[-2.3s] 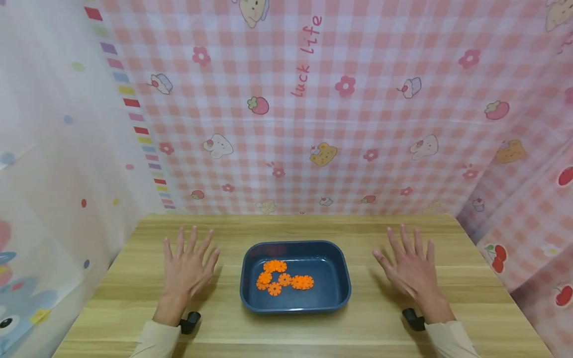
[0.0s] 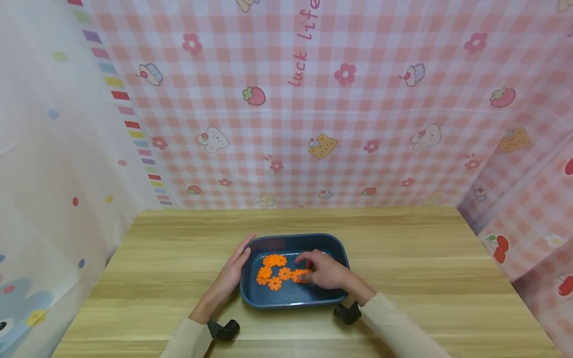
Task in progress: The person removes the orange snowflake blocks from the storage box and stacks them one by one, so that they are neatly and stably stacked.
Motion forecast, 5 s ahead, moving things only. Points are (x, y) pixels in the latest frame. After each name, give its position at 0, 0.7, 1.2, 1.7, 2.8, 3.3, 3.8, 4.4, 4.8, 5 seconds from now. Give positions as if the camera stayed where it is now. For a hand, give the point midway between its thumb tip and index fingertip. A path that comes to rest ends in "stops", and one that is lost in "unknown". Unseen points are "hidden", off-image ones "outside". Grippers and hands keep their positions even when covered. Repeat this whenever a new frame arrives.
orange snowflake block: (297, 276) (297, 276) (298, 277) (301, 277) (325, 244) (362, 246) (370, 257) stops
right hand: (295, 267) (296, 269) (297, 270) (298, 269) (323, 239) (358, 238) (368, 250) (367, 252) (367, 251) (366, 247)

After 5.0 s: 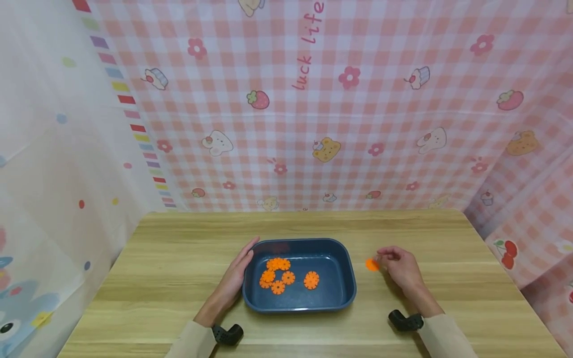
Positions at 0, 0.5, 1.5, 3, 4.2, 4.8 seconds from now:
orange snowflake block: (311, 281) (311, 281) (311, 281) (307, 281) (315, 260) (349, 250)
right hand: (371, 251) (345, 235) (308, 272) (302, 275) (310, 256) (341, 248)

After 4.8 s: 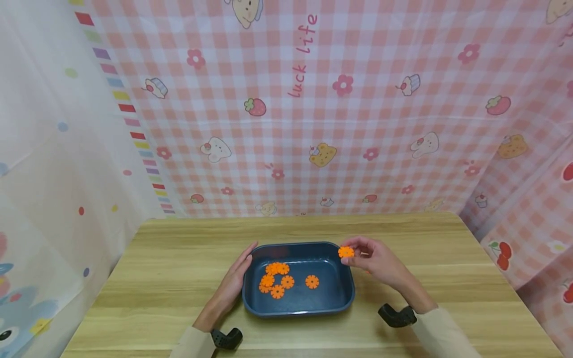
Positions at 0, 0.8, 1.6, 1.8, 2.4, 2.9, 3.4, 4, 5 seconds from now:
orange snowflake block: (346, 253) (370, 258) (370, 263) stops
right hand: (338, 251) (362, 254) (362, 259) (362, 261) (360, 262) (362, 263) (361, 263) (359, 254) (307, 266)

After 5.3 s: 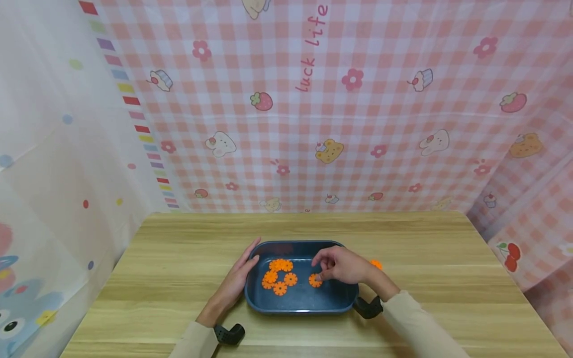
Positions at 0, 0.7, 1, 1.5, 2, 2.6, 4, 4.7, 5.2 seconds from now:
orange snowflake block: (291, 279) (291, 279) (291, 279) (291, 279) (290, 279) (291, 280) (299, 269) (308, 265) (322, 254)
right hand: (312, 268) (304, 265) (300, 271) (292, 273) (287, 274) (289, 275) (294, 264) (304, 263) (319, 253)

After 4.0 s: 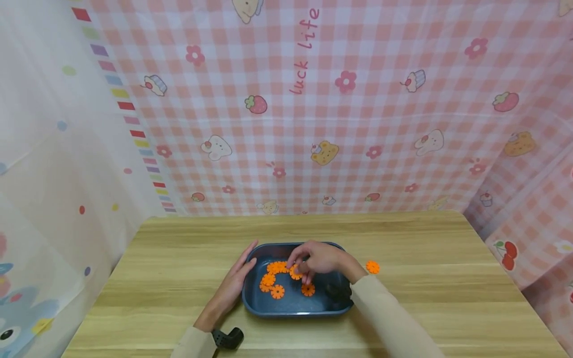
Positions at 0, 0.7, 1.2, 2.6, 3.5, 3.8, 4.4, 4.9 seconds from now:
orange snowflake block: (296, 271) (305, 267) (319, 256) (374, 259) (373, 264) stops
right hand: (291, 266) (301, 265) (316, 254) (368, 256) (367, 263) (366, 264) (367, 263) (355, 250)

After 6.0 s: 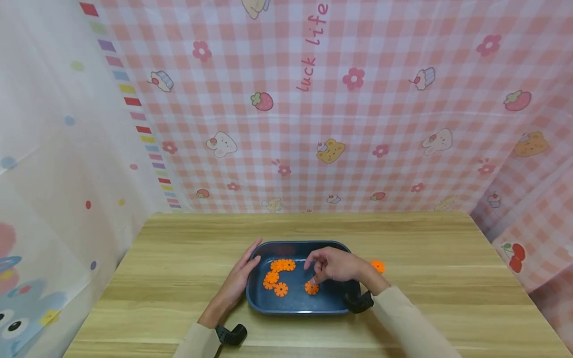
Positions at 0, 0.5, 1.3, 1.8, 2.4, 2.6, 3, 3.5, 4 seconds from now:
orange snowflake block: (312, 287) (312, 287) (312, 287) (311, 287) (311, 288) (310, 288) (307, 285) (312, 266) (336, 255)
right hand: (307, 272) (310, 276) (307, 280) (309, 281) (308, 280) (308, 280) (304, 276) (307, 259) (330, 250)

